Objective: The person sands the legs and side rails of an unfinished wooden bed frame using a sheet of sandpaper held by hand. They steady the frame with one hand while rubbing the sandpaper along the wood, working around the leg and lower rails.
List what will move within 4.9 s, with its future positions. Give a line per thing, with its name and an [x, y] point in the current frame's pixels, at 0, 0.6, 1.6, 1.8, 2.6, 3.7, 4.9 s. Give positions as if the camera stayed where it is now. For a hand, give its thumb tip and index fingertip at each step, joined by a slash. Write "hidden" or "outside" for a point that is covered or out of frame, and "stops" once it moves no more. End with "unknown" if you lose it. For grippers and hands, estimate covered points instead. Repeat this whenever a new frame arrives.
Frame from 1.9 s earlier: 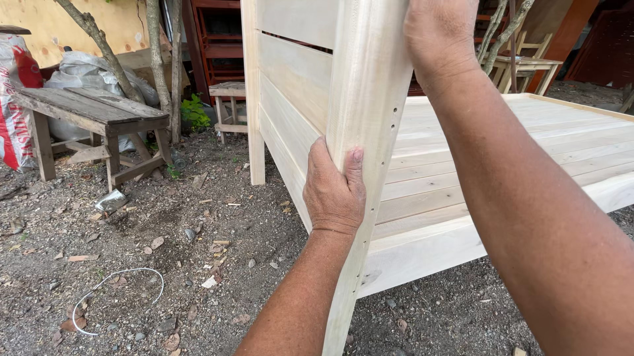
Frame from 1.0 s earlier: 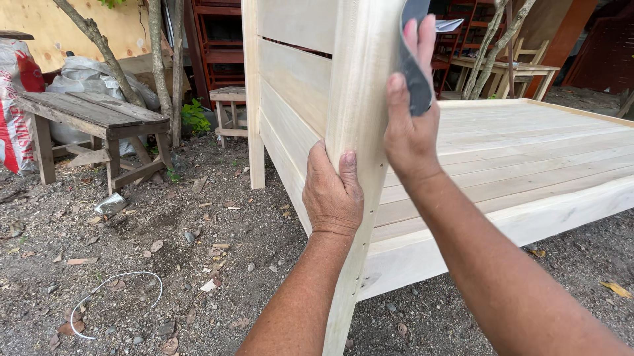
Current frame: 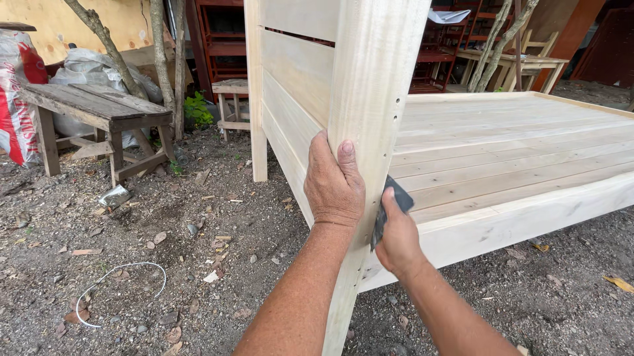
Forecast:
dark gray sandpaper sheet: [389, 210] [389, 198] [386, 232] [391, 186] [395, 191] [418, 107] [442, 19]
left hand: [347, 141]/[328, 132] [364, 153]/[323, 128] [362, 153]/[322, 127] [362, 152]/[323, 128] [364, 155]/[324, 128] stops
right hand: [385, 184]/[368, 177] [382, 191]/[361, 188] [387, 203]/[369, 202] [377, 183]/[359, 184] [401, 160]/[375, 156] [435, 81]/[392, 77] outside

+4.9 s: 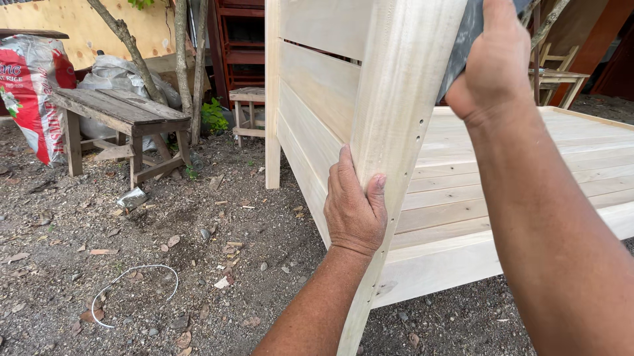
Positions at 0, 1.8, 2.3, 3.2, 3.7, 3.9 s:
dark gray sandpaper sheet: [464, 42] hidden hidden outside outside outside
left hand: [382, 174]/[344, 146] [406, 61]/[359, 37] stops

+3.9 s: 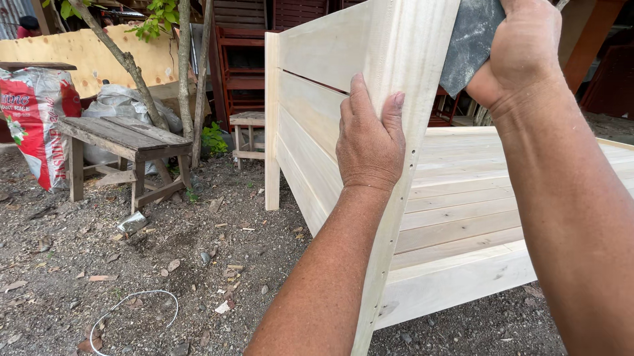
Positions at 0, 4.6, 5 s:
left hand: [398, 96]/[356, 76] [381, 122]/[351, 95] [372, 128]/[351, 107]

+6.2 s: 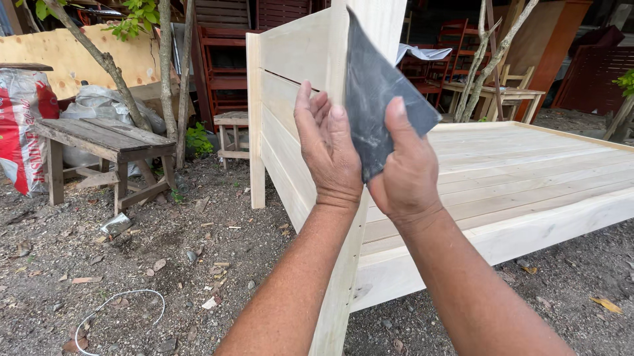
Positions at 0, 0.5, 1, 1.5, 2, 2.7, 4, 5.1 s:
dark gray sandpaper sheet: [378, 97] [344, 82] [327, 118] [331, 117] [348, 87] [352, 6] [362, 64] [348, 52]
left hand: [334, 109]/[313, 87] [316, 56]/[334, 48] [367, 133]/[356, 86] [372, 128]/[361, 74] [378, 115]/[379, 76] [379, 49]/outside [373, 98]/[342, 40] [374, 82]/[357, 42]
right hand: [399, 102]/[370, 78] [399, 87]/[370, 81] [378, 106]/[363, 98] [379, 127]/[366, 122] [360, 136]/[370, 132] [381, 138]/[366, 149] [384, 142]/[366, 151] [384, 142]/[364, 159]

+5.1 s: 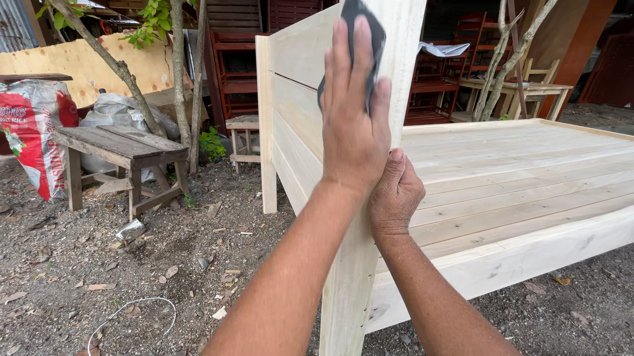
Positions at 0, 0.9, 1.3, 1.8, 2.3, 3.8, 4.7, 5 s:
dark gray sandpaper sheet: [357, 51] [355, 24] [358, 60] [347, 172] [344, 224] [332, 271] [333, 211] [336, 230]
left hand: [388, 84]/[367, 40] [378, 15]/outside [400, 78]/[401, 22] [375, 188]/[385, 142] [364, 233]/[387, 193] [346, 284]/[375, 246] [359, 244]/[371, 202] [345, 252]/[374, 216]
right hand: [399, 150]/[378, 167] [399, 152]/[379, 169] [398, 152]/[379, 175] [396, 176]/[366, 174] [371, 234]/[356, 233] [368, 238]/[358, 237] [358, 242]/[353, 235] [361, 242]/[356, 235]

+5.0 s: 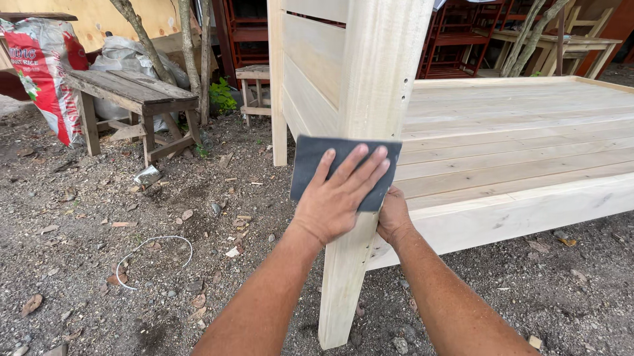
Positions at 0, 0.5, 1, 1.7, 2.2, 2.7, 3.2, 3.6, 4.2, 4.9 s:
dark gray sandpaper sheet: [345, 172] [353, 157] [359, 142] [388, 46] [388, 18] outside outside outside [290, 77] [299, 222]
left hand: [353, 195]/[385, 159] [358, 182]/[395, 148] [381, 167]/[401, 126] [413, 90]/[400, 44] [418, 42]/outside outside outside outside [313, 81]/[281, 64] [310, 198]/[293, 191]
right hand: [369, 190]/[365, 183] [374, 187]/[367, 182] [375, 190]/[370, 185] [397, 190]/[386, 187] [388, 192]/[375, 190] [360, 186]/[345, 187] [341, 186]/[323, 190] [338, 186]/[319, 185] stops

